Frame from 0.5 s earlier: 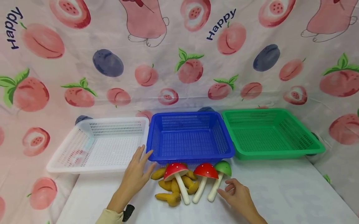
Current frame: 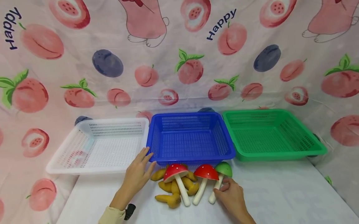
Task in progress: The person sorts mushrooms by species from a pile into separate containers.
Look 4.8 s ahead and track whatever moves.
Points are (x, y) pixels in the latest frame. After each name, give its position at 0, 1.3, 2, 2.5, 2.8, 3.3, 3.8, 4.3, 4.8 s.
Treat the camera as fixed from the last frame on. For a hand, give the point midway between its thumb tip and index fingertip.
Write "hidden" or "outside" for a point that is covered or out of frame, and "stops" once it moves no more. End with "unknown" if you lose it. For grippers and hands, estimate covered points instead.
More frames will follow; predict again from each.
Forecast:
green-capped mushroom with white stem: (221, 177) (239, 177) (248, 169) (253, 156) (254, 148) (254, 138) (251, 132) (247, 131) (243, 132)
right hand: (220, 185) (243, 188) (252, 179) (257, 166) (259, 157) (258, 147) (255, 139) (250, 136) (247, 139)

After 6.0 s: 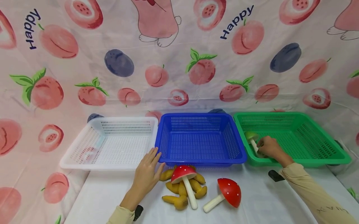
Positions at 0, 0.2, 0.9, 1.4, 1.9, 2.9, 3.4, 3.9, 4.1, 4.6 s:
red-capped mushroom with white stem: (224, 195) (224, 195) (224, 195) (224, 195) (224, 195) (224, 195) (223, 195) (226, 190) (227, 187) (229, 178)
right hand: (259, 148) (259, 148) (258, 147) (258, 153) (250, 164) (231, 186) (226, 189) (228, 184) (229, 181) (231, 172)

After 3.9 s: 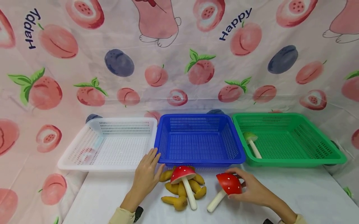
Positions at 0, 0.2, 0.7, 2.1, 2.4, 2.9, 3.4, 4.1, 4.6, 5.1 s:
red-capped mushroom with white stem: (225, 190) (227, 187) (228, 178) (219, 147) (217, 145) (214, 144) (212, 145) (211, 148) (210, 150) (209, 152)
right hand: (227, 184) (228, 181) (230, 171) (223, 141) (220, 139) (218, 138) (215, 139) (215, 141) (213, 143) (213, 147)

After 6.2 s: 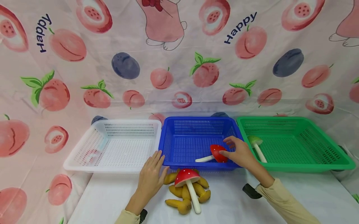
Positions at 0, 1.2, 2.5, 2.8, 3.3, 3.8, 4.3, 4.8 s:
large red-capped mushroom with white stem: (190, 185) (190, 185) (190, 185) (189, 185) (189, 185) (190, 184) (190, 182) (195, 170)
right hand: (223, 147) (214, 168) (195, 191) (192, 192) (191, 192) (192, 191) (193, 189) (198, 176)

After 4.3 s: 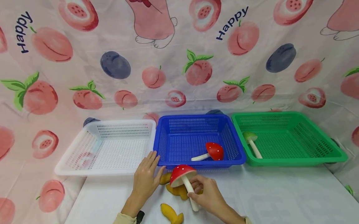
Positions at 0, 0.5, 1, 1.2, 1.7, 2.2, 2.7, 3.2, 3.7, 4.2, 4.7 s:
large red-capped mushroom with white stem: (186, 182) (191, 170) (194, 158) (193, 153) (192, 144) (190, 138) (189, 138) (189, 143) (189, 145) (192, 143) (192, 144)
right hand: (189, 189) (194, 176) (196, 162) (195, 159) (194, 149) (191, 141) (190, 141) (191, 146) (191, 148) (193, 147) (194, 154)

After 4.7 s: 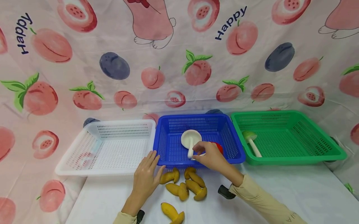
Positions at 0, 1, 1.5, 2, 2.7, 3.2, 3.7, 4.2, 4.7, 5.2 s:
small yellow-brown mushroom: (172, 213) (172, 213) (172, 213) (172, 213) (172, 213) (172, 213) (173, 216) (172, 217) (166, 206) (152, 181)
right hand: (193, 154) (186, 189) (183, 198) (178, 212) (197, 186) (218, 163) (232, 149) stops

